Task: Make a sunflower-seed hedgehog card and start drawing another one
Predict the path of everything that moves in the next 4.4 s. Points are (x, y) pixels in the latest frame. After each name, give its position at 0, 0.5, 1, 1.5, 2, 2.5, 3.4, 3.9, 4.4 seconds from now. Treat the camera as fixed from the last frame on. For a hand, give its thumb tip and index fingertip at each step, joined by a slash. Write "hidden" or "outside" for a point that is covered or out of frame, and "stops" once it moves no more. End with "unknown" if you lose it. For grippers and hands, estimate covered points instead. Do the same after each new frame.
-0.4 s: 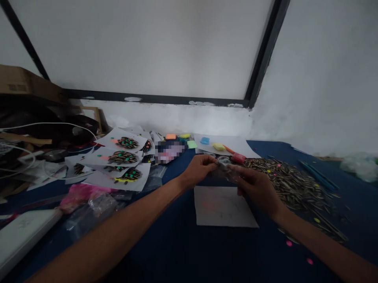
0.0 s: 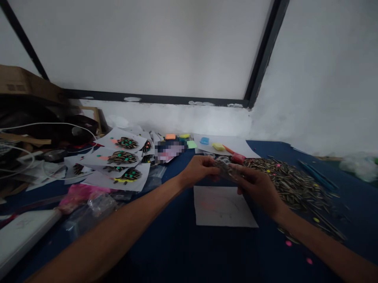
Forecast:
small clear plastic bag: (226, 168) (227, 169) (227, 172) (227, 172) (225, 165) (233, 166) (229, 169) (229, 169) (232, 179)
left hand: (223, 171)/(223, 170) (222, 166)/(220, 169) (225, 166)/(224, 172) (228, 164)/(230, 176) (219, 161)/(221, 166) (206, 161)/(205, 166) (205, 169)/(214, 158) (219, 160)/(224, 155) (236, 169)/(234, 183)
right hand: (231, 175)/(226, 166) (230, 177)/(225, 168) (230, 177)/(229, 175) (232, 175)/(231, 173) (236, 169)/(236, 167) (240, 164)/(237, 162) (234, 173)/(231, 169) (233, 172)/(233, 169) (228, 181)/(226, 167)

